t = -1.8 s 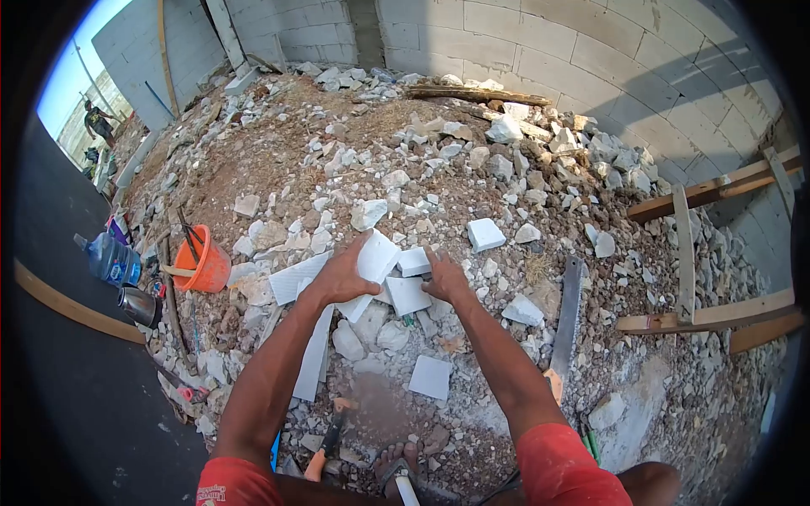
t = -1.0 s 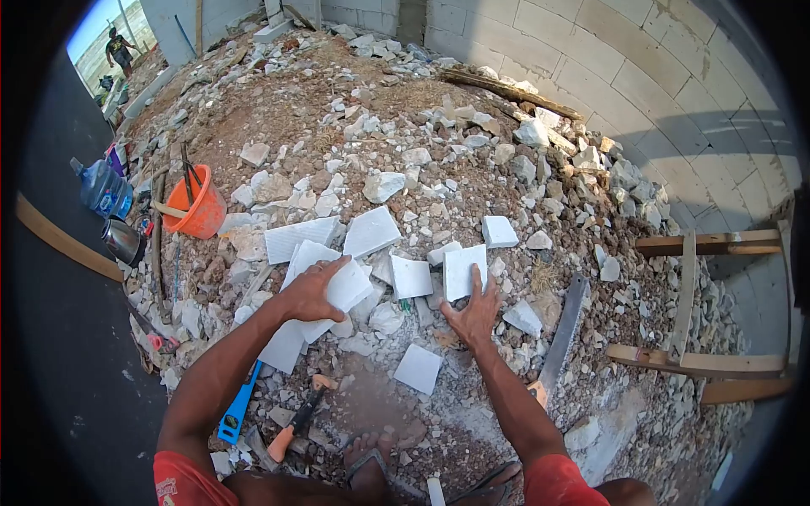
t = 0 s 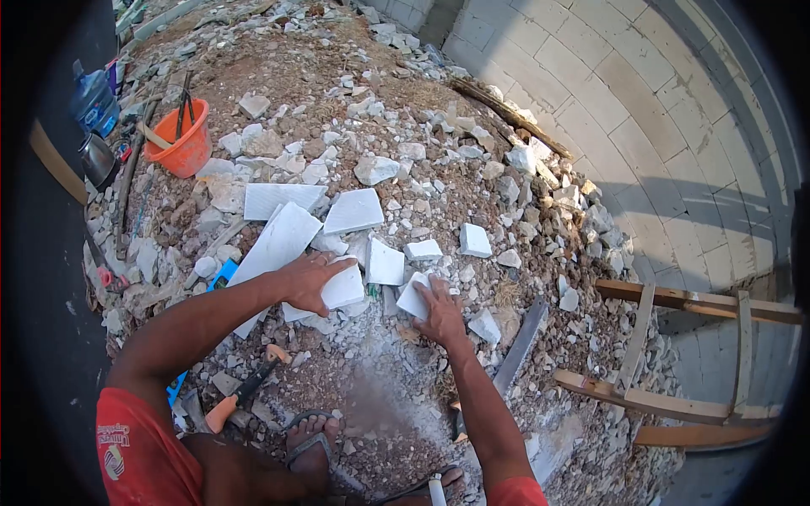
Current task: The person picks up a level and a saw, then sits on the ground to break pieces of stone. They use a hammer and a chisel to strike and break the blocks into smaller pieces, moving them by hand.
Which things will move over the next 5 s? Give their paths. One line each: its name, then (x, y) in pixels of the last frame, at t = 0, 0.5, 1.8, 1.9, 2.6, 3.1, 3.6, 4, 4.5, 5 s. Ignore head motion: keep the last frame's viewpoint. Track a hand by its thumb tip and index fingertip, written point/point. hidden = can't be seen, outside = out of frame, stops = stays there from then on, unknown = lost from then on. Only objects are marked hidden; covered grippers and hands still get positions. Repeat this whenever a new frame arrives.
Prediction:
hand saw with orange handle: (514, 357) (514, 357) (514, 357) (514, 357) (514, 357) (526, 369) (501, 301) (464, 277) (460, 261) (456, 278)
rectangular white slab: (334, 288) (351, 296) (343, 285) (341, 285) (358, 323) stops
left hand: (323, 314)/(353, 257) (332, 323)/(369, 267) (331, 313)/(361, 249) (330, 312)/(362, 249) (360, 347)/(402, 300) (413, 321)/(430, 269) (413, 324)/(427, 275) (417, 319)/(426, 270) (413, 308)/(426, 271) (414, 312)/(423, 272)
right hand: (414, 312)/(427, 271) (406, 326)/(439, 279) (403, 307)/(443, 268) (402, 310)/(435, 266) (511, 390)/(527, 388) (473, 418)/(496, 411) (488, 367)/(501, 351) (457, 343)/(471, 327) (457, 317)/(471, 299) (452, 347)/(466, 323)

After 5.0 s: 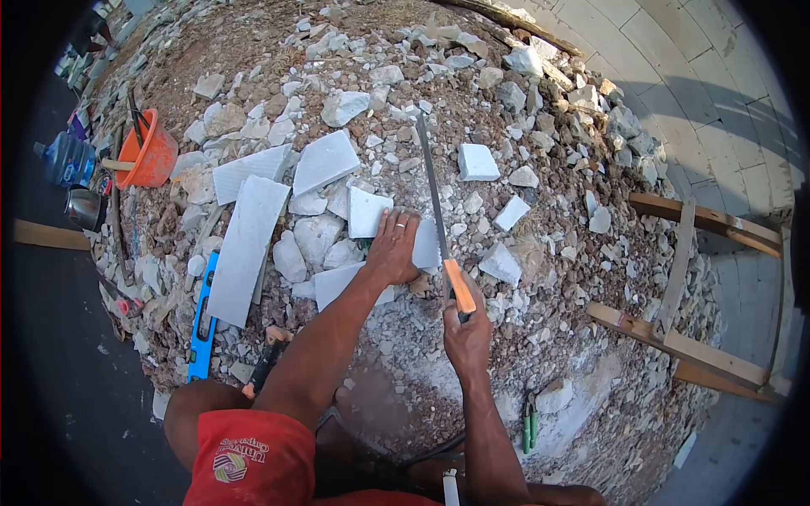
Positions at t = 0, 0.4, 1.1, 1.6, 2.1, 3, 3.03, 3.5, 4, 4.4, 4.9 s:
hand saw with orange handle: (439, 225) (448, 261) (448, 256) (449, 255) (441, 225) (451, 275) (449, 265) (447, 243) (453, 246) (539, 223) (518, 248)
left hand: (413, 261)/(414, 214) (384, 262)/(375, 181) (427, 267)/(421, 212) (429, 267)/(420, 212) (429, 267)/(421, 212) (432, 266)/(421, 210) (432, 266)/(422, 210) (429, 259)/(419, 206) (428, 260)/(421, 210) (396, 238)/(384, 170) (218, 379)/(209, 362)
right hand: (452, 307)/(467, 274) (459, 343)/(477, 310) (451, 347)/(470, 310) (465, 346)/(472, 323) (455, 306)/(467, 283) (469, 368)/(477, 339) (467, 352)/(476, 323) (472, 346)/(473, 326) (473, 340)/(478, 325) (520, 320)/(539, 294) (500, 302)/(506, 294)

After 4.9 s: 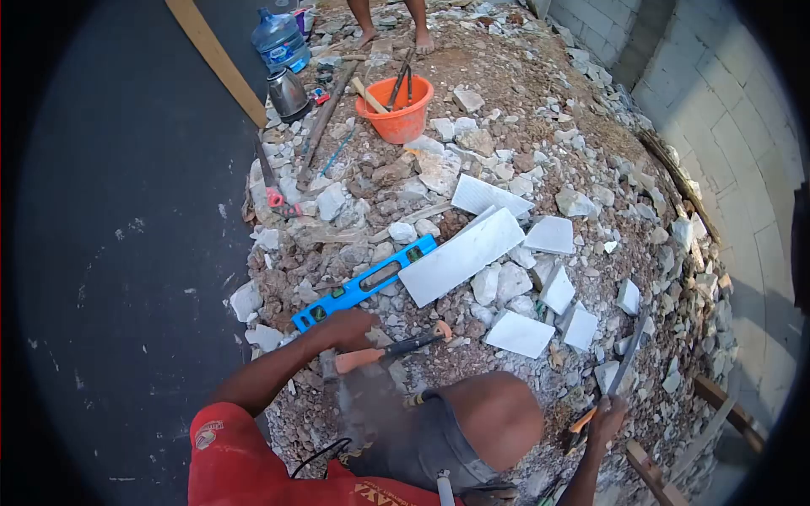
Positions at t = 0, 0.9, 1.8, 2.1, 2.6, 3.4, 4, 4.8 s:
hatchet with orange and black handle: (390, 350) (627, 360) (574, 393) (587, 366) (580, 350) (570, 351) (569, 348) (584, 398)
left hand: (376, 331)/(373, 312) (568, 241)/(569, 221) (582, 332)/(593, 312) (579, 328)/(587, 313) (579, 327)/(586, 312) (581, 327)/(588, 312) (579, 326)/(586, 311) (592, 311)/(581, 287)
right hand: (603, 396)/(609, 393) (634, 388)/(642, 377) (596, 414)/(593, 413) (613, 390)/(612, 393) (604, 370)/(603, 376) (594, 368)/(593, 373) (593, 367)/(591, 372) (594, 405)/(592, 410)

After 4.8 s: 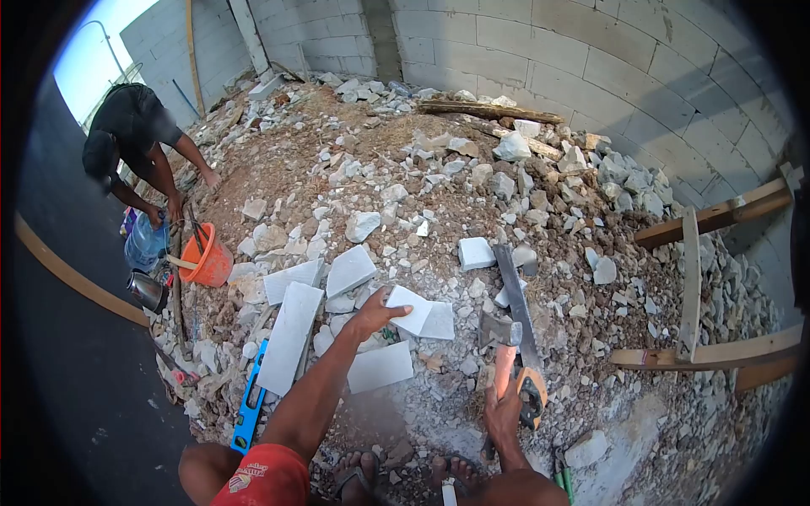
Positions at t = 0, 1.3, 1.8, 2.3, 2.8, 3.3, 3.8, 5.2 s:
hatchet with orange and black handle: (504, 369) (492, 390) (494, 341) (476, 330) (469, 325) (466, 321) (473, 317) (474, 323)
square white block: (408, 309) (435, 307) (438, 312) (436, 308) stops
left hand: (410, 305)/(397, 291) (436, 317)/(429, 292) (433, 317)/(430, 302) (433, 316)/(426, 301) (431, 315)/(426, 300) (433, 314)/(426, 297) (432, 315)/(426, 300) (426, 314)/(427, 298)
right hand: (489, 380)/(499, 383) (490, 401)/(495, 398) (487, 356)/(497, 353) (468, 345)/(479, 350) (467, 339)/(477, 341) (467, 335)/(477, 336) stops

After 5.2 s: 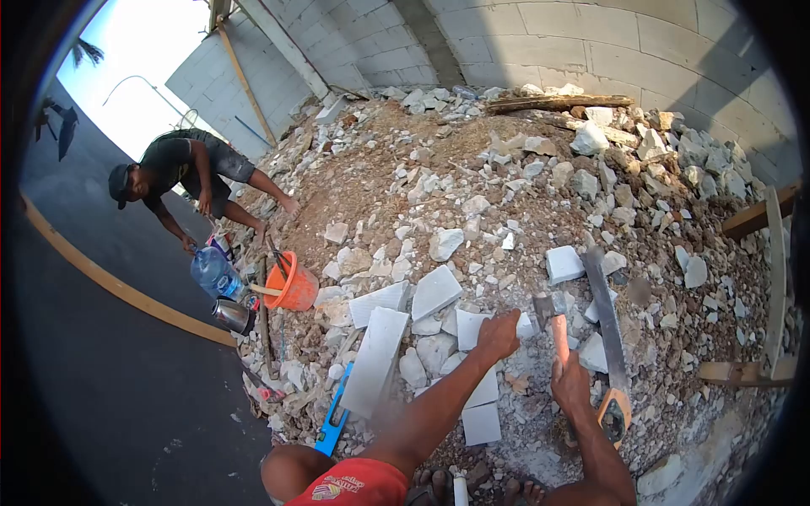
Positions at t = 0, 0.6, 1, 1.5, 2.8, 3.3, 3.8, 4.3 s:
hatchet with orange and black handle: (561, 344) (564, 403) (562, 412) (558, 408) (551, 353) (559, 346) (562, 345) (555, 347)
square white block: (520, 326) (483, 322) (464, 325) (514, 331) (518, 327) stops
left hand: (513, 334)/(513, 318) (474, 322)/(470, 303) (455, 326)/(450, 304) (506, 343)/(501, 319) (515, 337)/(510, 319) stops
right hand: (557, 358)/(567, 357) (552, 414)/(564, 409) (550, 415)/(563, 415) (554, 415)/(567, 409) (554, 374)/(564, 376) (558, 369)/(568, 370) stops

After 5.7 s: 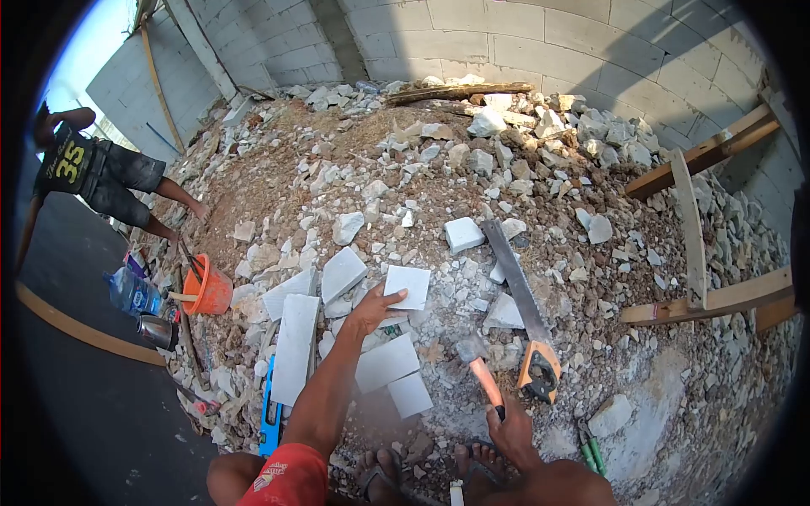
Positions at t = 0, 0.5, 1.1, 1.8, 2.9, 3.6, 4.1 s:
hatchet with orange and black handle: (487, 385) (488, 415) (488, 415) (482, 412) (481, 327) (458, 309) (457, 311)
square white block: (406, 287) (386, 309) (305, 369) (392, 311) (318, 343) stops
squarish white block: (376, 300) (376, 300) (376, 300) hidden (412, 302) (421, 300) (421, 298)
left hand: (406, 290)/(405, 280) (371, 310)/(382, 302) (290, 363)/(294, 354) (388, 304)/(378, 302) (410, 310)/(403, 295) (419, 306)/(411, 295) (420, 305)/(411, 294)
right hand: (490, 406)/(501, 393) (490, 381)/(497, 363) (445, 260)/(444, 235) (487, 425)/(495, 409) (484, 347)/(492, 346) (461, 325)/(472, 329) (460, 327)/(471, 329)

